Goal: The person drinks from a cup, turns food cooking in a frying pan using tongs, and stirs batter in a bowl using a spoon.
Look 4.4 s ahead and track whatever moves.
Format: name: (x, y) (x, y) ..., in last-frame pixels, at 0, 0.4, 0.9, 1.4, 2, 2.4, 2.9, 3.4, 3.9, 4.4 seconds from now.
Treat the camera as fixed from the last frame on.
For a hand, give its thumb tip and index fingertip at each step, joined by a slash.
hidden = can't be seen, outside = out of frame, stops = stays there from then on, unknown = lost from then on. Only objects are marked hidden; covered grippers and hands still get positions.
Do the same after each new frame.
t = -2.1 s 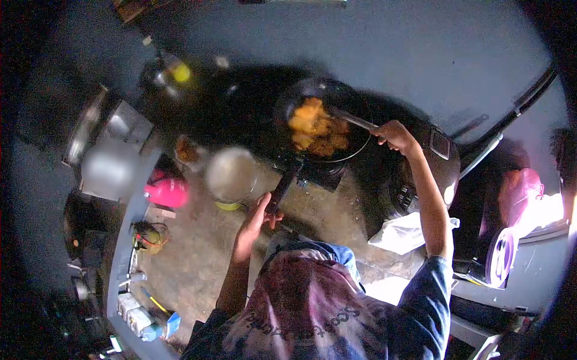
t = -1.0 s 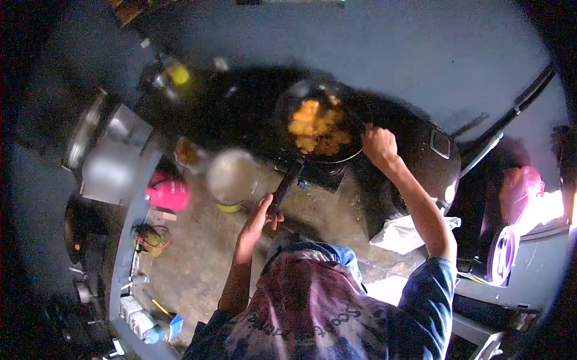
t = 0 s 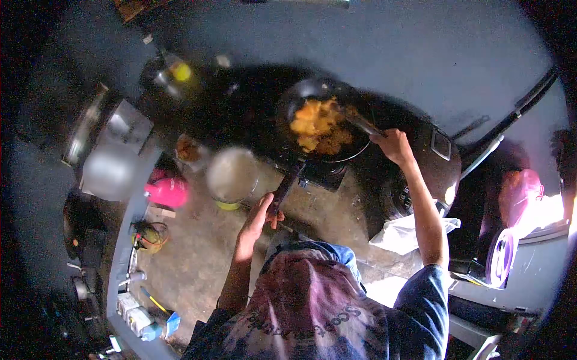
metal tongs: (359, 121) (352, 114) (349, 120) (347, 118) (340, 125) (355, 122) (377, 116) (365, 117) (363, 114) (361, 121)
left hand: (269, 194)/(279, 198) (270, 196)/(279, 201) (272, 195)/(279, 200) (270, 197)/(277, 203) (271, 197)/(278, 203) (270, 198)/(278, 204) (270, 197)/(278, 204) (275, 197)/(278, 213) (275, 197)/(281, 204) (275, 197)/(280, 204)
right hand: (375, 136)/(383, 138) (373, 124)/(373, 131) (367, 126)/(368, 136) (366, 129)/(369, 137) (358, 141)/(369, 140) (360, 139)/(370, 137) (395, 137)/(399, 120) (400, 129)/(388, 115) (395, 136)/(387, 117) (388, 133)/(384, 121)

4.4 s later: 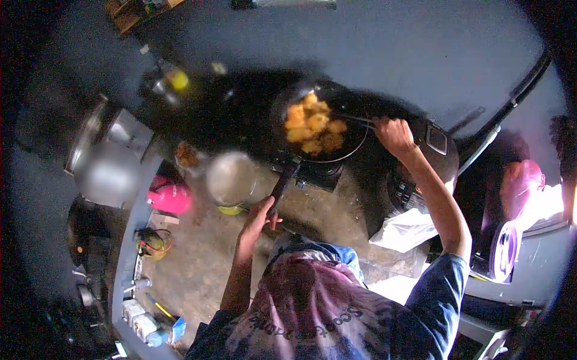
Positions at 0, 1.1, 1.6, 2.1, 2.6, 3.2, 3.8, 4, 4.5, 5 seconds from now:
metal tongs: (353, 120) (362, 114) (364, 118) (368, 118) (359, 119) (347, 138) (352, 141) (355, 149) (354, 139) (359, 139)
right hand: (380, 130)/(376, 119) (392, 128)/(385, 115) (384, 128)/(387, 131) (384, 132)/(389, 130) (377, 132)/(382, 128) (372, 150)/(376, 143) (373, 153)/(372, 139) (373, 158)/(371, 144) (378, 145)/(380, 153) (388, 154)/(381, 131)

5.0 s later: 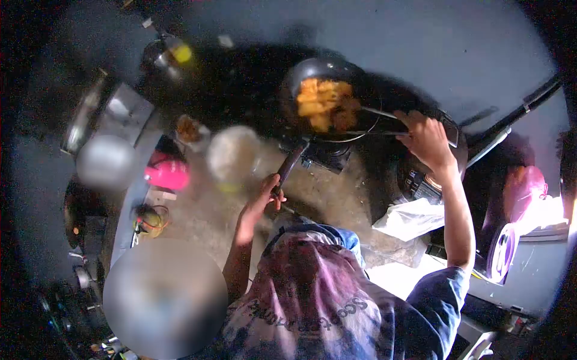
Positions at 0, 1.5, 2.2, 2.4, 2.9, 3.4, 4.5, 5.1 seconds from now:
metal tongs: (375, 121) (371, 130) (383, 125) (373, 122) (385, 117) (379, 122) (391, 116) (392, 104)
right hand: (404, 140)/(399, 116) (403, 143)/(400, 146) (404, 141)/(408, 130) (392, 141)/(398, 127) (409, 137)/(412, 118) (405, 137)/(402, 114) (413, 134)/(411, 116) (414, 128)/(416, 109)

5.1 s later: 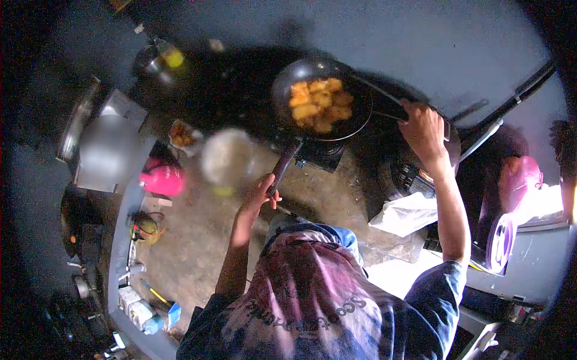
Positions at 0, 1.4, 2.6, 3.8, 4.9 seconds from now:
metal tongs: (382, 101) (384, 101) (383, 104) (380, 106) (368, 118)
left hand: (271, 175)/(275, 191) (271, 177)/(276, 185) (270, 177)/(275, 185) (271, 176)/(275, 186) (264, 177)/(275, 179)
right hand: (405, 123)/(406, 104) (412, 117)/(408, 97) (410, 111)/(416, 108) (402, 117)/(413, 111) (391, 129)/(398, 124)

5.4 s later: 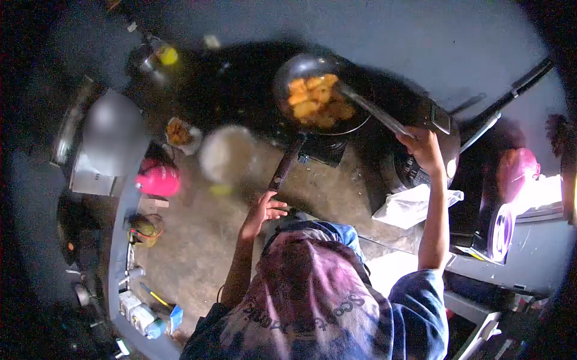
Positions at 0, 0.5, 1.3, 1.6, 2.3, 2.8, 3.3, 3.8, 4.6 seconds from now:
metal tongs: (375, 111) (390, 118) (372, 122) (363, 123) (345, 113) (341, 116) (364, 120) (352, 198) (351, 194)
left hand: (268, 192)/(275, 194) (285, 202)/(283, 199) (252, 242)/(249, 241) (244, 227)/(243, 228) (220, 230)/(227, 233) (217, 209)/(218, 211) (217, 216)/(215, 218) (219, 216)/(219, 218) (240, 216)/(239, 218)
right hand: (400, 135)/(403, 132) (413, 147)/(420, 130) (386, 138)/(389, 118) (379, 141)/(381, 121) (360, 128)/(369, 112) (352, 146)/(366, 127) (363, 167)/(384, 159) (337, 233)/(336, 235) (344, 220)/(346, 220)

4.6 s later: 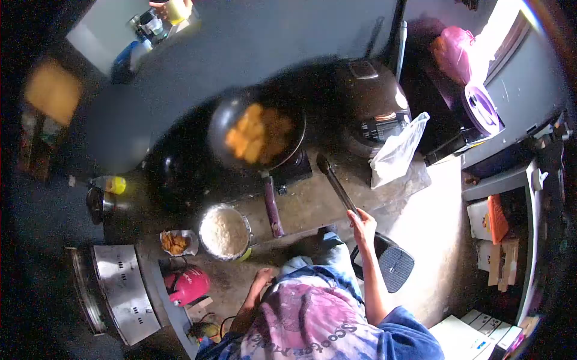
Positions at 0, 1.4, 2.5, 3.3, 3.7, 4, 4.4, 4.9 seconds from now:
metal tongs: (339, 188) (355, 231) (330, 281) (331, 280) (332, 228) (319, 237) (289, 275) (283, 273)
left hand: (272, 268)/(273, 270) (338, 312)/(337, 310) (352, 269)/(353, 255) (342, 261)/(347, 252) (360, 221)/(362, 216) (354, 233)/(356, 228) (323, 267)/(326, 261) (312, 280)/(318, 275)
right hand: (350, 212)/(352, 209) (375, 248)/(374, 252) (364, 267)/(358, 264) (360, 258)/(346, 259) (372, 226)/(361, 225) (360, 239)/(354, 238) (327, 277)/(323, 273) (319, 283)/(317, 278)

